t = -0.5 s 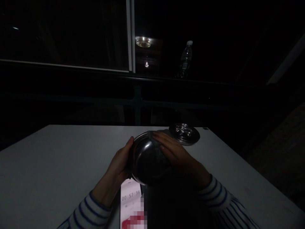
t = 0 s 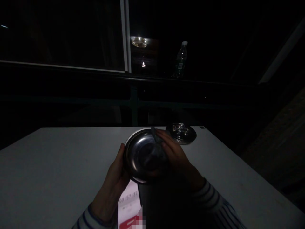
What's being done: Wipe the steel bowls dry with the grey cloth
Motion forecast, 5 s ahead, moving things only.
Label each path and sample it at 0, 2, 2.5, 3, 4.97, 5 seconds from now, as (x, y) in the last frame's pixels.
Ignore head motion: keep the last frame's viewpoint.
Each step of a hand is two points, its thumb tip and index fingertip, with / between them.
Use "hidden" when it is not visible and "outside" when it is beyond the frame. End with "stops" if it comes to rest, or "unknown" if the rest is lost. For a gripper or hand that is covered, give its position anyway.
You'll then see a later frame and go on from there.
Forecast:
grey cloth: (158, 146) (164, 151) (160, 154) (157, 147) (146, 142) (146, 142)
left hand: (127, 146)/(134, 147) (126, 148)/(138, 143) (130, 145)/(140, 143) unknown
right hand: (162, 144)/(155, 133) (159, 174)/(151, 167) (155, 177)/(145, 172) (150, 176)/(139, 169) (139, 161)/(131, 149) (138, 164)/(131, 152)

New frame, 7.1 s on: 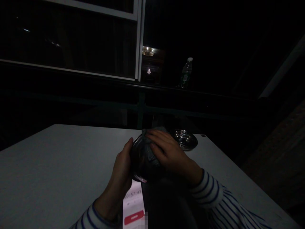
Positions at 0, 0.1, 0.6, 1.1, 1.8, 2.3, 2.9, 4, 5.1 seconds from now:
shallow steel bowl: (149, 157) (148, 157) (150, 149) (152, 150) (142, 147) (143, 150) (143, 152) (147, 156) (145, 156)
grey cloth: (152, 148) (157, 147) (166, 157) (155, 144) (169, 146) (167, 142) (154, 136) hidden hidden
left hand: (135, 140)/(141, 144) (134, 141)/(141, 143) (134, 144)/(140, 139) (138, 144)/(147, 141) (128, 142)/(132, 140) (126, 145)/(131, 143) (129, 147)/(139, 148) (130, 149)/(138, 150) (129, 149)/(136, 150)
right hand: (152, 146)/(145, 136) (157, 142)/(151, 133) (162, 170)/(163, 156) (145, 161)/(139, 151) (171, 136)/(168, 130) (168, 137)/(165, 131) (157, 145)/(153, 138) (143, 161)/(137, 156) unknown

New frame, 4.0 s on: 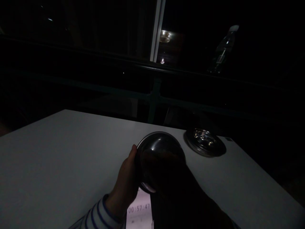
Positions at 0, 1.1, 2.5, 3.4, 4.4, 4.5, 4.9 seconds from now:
shallow steel bowl: (160, 159) (157, 159) (155, 156) (154, 156) (147, 149) (143, 149) (148, 150)
left hand: (139, 147)/(149, 150) (137, 148)/(146, 149) (134, 146)/(144, 149) (132, 148)/(142, 149) (125, 147)/(135, 144) (123, 147)/(133, 143) (122, 147)/(134, 144)

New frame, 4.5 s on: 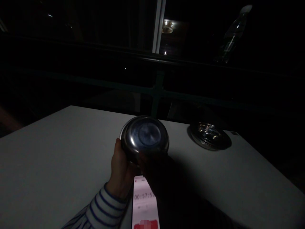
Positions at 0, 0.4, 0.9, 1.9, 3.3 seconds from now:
shallow steel bowl: (144, 141) (150, 143) (149, 143) (153, 145) (149, 147)
left hand: (125, 139)/(135, 136) (124, 139)/(135, 137) (125, 139)/(137, 137) (130, 138)/(141, 141) (129, 139)/(139, 141)
right hand: (145, 173)/(138, 160) (146, 168)/(139, 154) (145, 166)/(139, 154) (152, 164)/(145, 149) (153, 161)/(145, 149)

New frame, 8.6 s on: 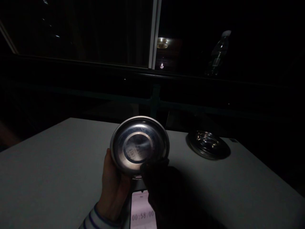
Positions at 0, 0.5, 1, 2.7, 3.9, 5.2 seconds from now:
shallow steel bowl: (140, 146) (140, 147) (140, 147) (144, 151) (146, 152) (157, 163)
grey cloth: (152, 167) (149, 168) (159, 154) (164, 153) (168, 149) (167, 148)
right hand: (155, 181)/(146, 168) (151, 187)/(142, 171) (159, 171)/(152, 156) (162, 169)/(158, 151) (171, 159)/(166, 143) (164, 161)/(158, 147)

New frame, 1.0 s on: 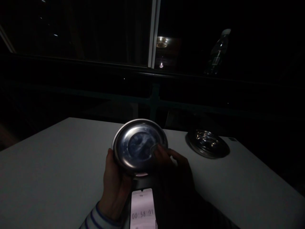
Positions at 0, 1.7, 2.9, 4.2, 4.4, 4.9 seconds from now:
shallow steel bowl: (140, 147) (144, 151) (145, 152) (157, 163) (154, 162) (160, 162)
grey cloth: (158, 154) (164, 152) (168, 149) (167, 148) (160, 156) (160, 163)
left hand: (115, 148)/(125, 142) (120, 149)/(128, 143) (125, 148)/(135, 144) (137, 152)/(145, 154) (135, 152)/(143, 156) (139, 151)/(148, 155)
right hand: (159, 171)/(152, 156) (162, 168)/(158, 151) (171, 158)/(165, 143) (164, 161)/(158, 147) (157, 171)/(150, 157) (146, 180)/(139, 170)

